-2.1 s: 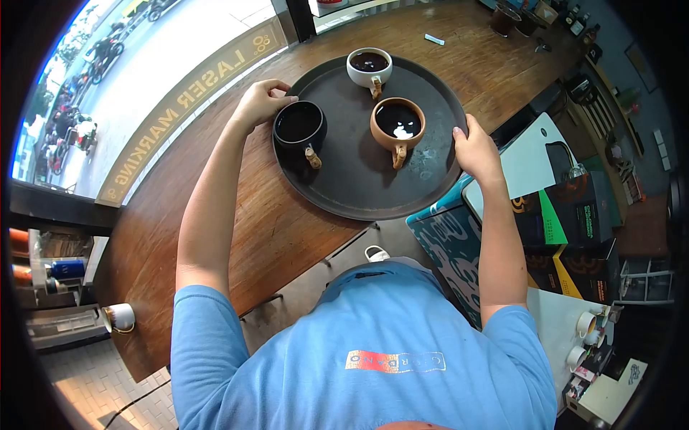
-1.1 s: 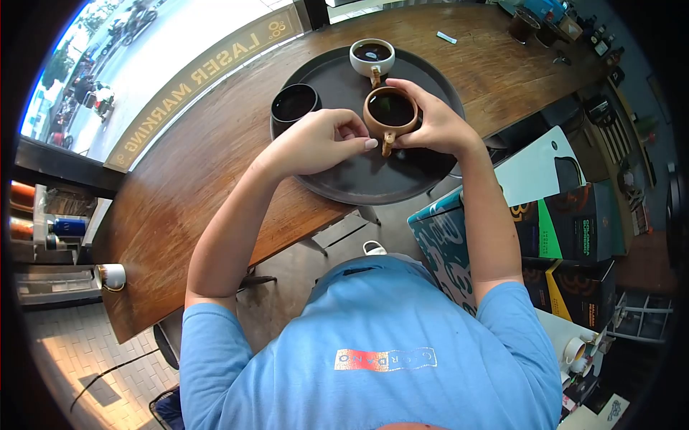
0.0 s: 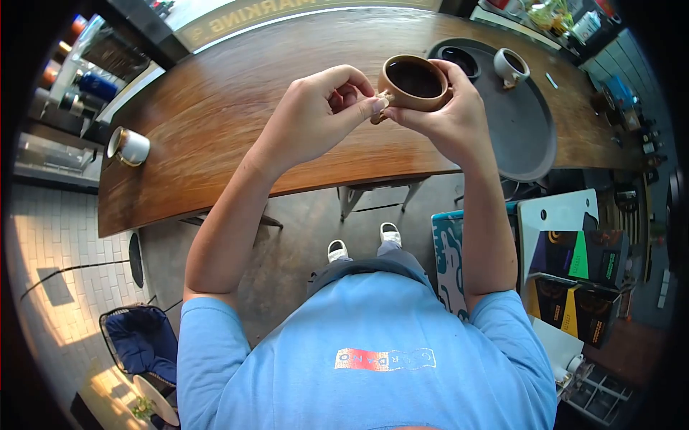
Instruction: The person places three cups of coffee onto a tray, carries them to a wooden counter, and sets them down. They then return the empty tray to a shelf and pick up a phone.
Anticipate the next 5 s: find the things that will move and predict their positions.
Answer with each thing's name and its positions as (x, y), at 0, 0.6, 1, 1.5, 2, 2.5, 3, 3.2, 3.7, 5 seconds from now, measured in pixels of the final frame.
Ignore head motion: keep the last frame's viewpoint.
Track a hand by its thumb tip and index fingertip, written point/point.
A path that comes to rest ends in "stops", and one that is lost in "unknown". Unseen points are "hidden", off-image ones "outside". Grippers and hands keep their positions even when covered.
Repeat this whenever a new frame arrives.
tan coffee cup: (413, 86) (297, 79) (312, 73) (358, 70) stops
black coffee cup: (459, 63) (459, 63) (459, 63) (459, 63) (459, 63) (455, 67) (458, 68) (462, 58) (369, 24) (187, 114)
left hand: (375, 104)/(367, 99) (262, 99)/(260, 101) (279, 91)/(276, 94) (325, 82)/(319, 85) (356, 65)/(347, 68) (469, 96)/(448, 92) (467, 93)/(454, 96) (464, 86)/(456, 89) (362, 61)/(361, 61) (181, 144)/(186, 139)
right hand: (392, 112)/(421, 69) (281, 102)/(308, 62) (296, 94)/(327, 54) (339, 90)/(377, 54) (435, 56)/(453, 39) (463, 49)/(452, 50) (469, 45)/(453, 52) (479, 35)/(461, 41) outside/(388, 8) (183, 93)/(195, 96)

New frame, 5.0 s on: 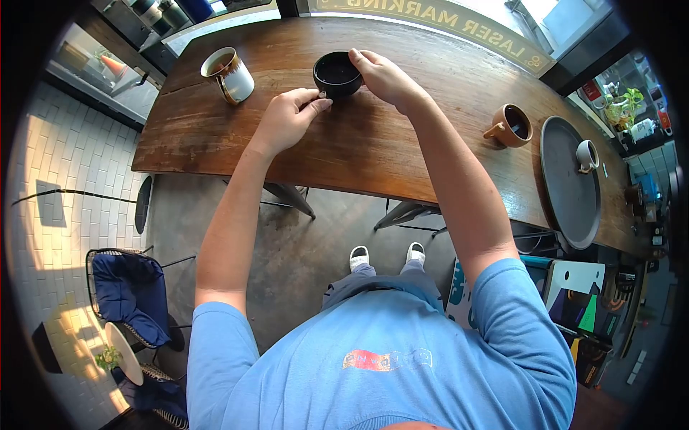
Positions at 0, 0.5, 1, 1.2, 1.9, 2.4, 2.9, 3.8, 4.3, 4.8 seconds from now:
round dark serving tray: (571, 183) (571, 183) (571, 183) (571, 183) (571, 183) (571, 183) (564, 188) (569, 195) (594, 238) (575, 320)
white coffee cup: (587, 155) (587, 155) (587, 155) (587, 155) (589, 156) (595, 159) (596, 160) (603, 156) (609, 163) (604, 190)
left hand: (326, 103)/(326, 101) (326, 102)/(324, 99) (404, 56)/(382, 61) (508, 87)/(490, 86) (589, 175)/(577, 168) (593, 169)/(582, 174) (590, 166)/(582, 171) (593, 163)/(587, 165) (597, 168)/(587, 168) (589, 191)/(580, 192)
right hand: (351, 52)/(347, 61) (347, 54)/(347, 65) (501, 41)/(479, 39) (579, 93)/(563, 89) (599, 146)/(585, 149) (599, 157)/(593, 158) (592, 181)/(593, 180) (598, 193)/(598, 194) (624, 250)/(624, 248) (602, 347)/(605, 344)

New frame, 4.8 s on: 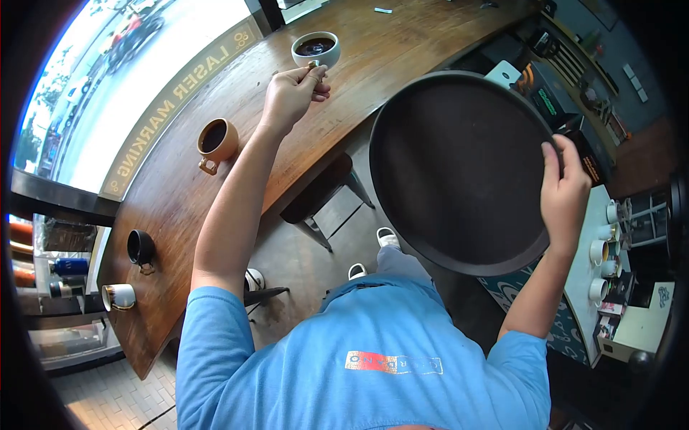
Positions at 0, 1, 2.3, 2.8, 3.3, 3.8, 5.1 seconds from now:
round dark serving tray: (465, 173) (474, 191) (503, 296) (511, 405) outside outside (625, 353)
white coffee cup: (315, 51) (350, 35) (417, 72) hidden hidden hidden hidden
left hand: (322, 68)/(325, 78) (351, 49)/(351, 57) (481, 218)/(482, 216) (543, 362)/(541, 356) (564, 412)/(563, 410) (586, 411)/(582, 411) (629, 348)/(626, 343)
right hand: (550, 146)/(552, 137) (518, 182)/(521, 170) (551, 347)/(558, 345) outside outside outside (628, 361)/(629, 359)

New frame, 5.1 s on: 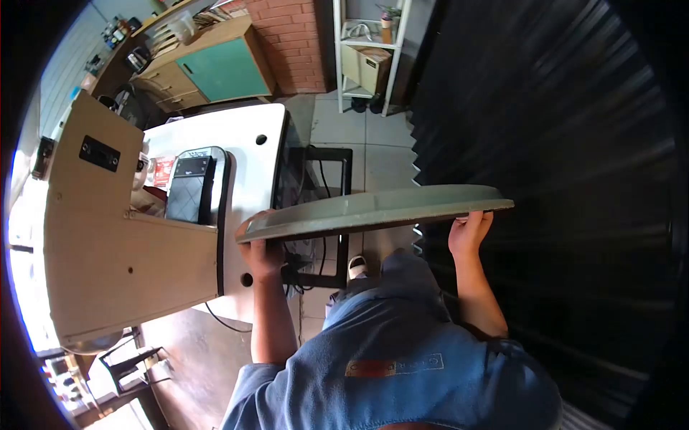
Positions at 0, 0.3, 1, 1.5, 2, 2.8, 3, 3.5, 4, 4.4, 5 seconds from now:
round dark serving tray: (375, 212) (361, 137) (338, 43) (312, 23) (266, 25) (208, 40) (216, 40) (230, 38) (224, 32) (219, 30) (219, 30)
left hand: (250, 232)/(267, 217) (249, 173)/(260, 167) (269, 45)/(275, 52) (262, 24)/(263, 32) (233, 24)/(229, 36) (174, 44)/(174, 48) (185, 43)/(184, 47) (202, 35)/(203, 40) (196, 36)/(197, 40) (148, 49)/(150, 50) (127, 58)/(129, 58)
right hand: (473, 200)/(471, 192) (442, 93)/(438, 92) (396, 17)/(394, 20) outside outside (229, 16)/(234, 16) (232, 20)/(242, 20) (239, 24)/(257, 24) (232, 21)/(242, 15) outside outside

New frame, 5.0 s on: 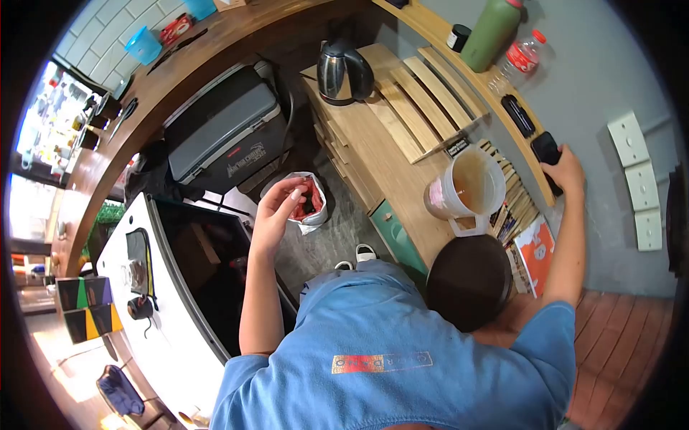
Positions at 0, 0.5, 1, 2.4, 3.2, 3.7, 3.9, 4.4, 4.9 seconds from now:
left hand: (295, 192)/(302, 179) (312, 181)/(316, 166) (303, 189)/(310, 174) (371, 173)/(376, 161) (353, 174)/(360, 164) (356, 176)/(362, 167) (356, 178)/(363, 169) (299, 170)/(305, 165) (169, 262)/(168, 261)
right hand: (545, 165)/(560, 149) (544, 165)/(558, 150) (544, 165)/(562, 151) (543, 179)/(564, 156) (545, 179)/(566, 158) (548, 183)/(567, 167) (557, 179)/(567, 170) (489, 128)/(498, 108) (232, 158)/(230, 147)

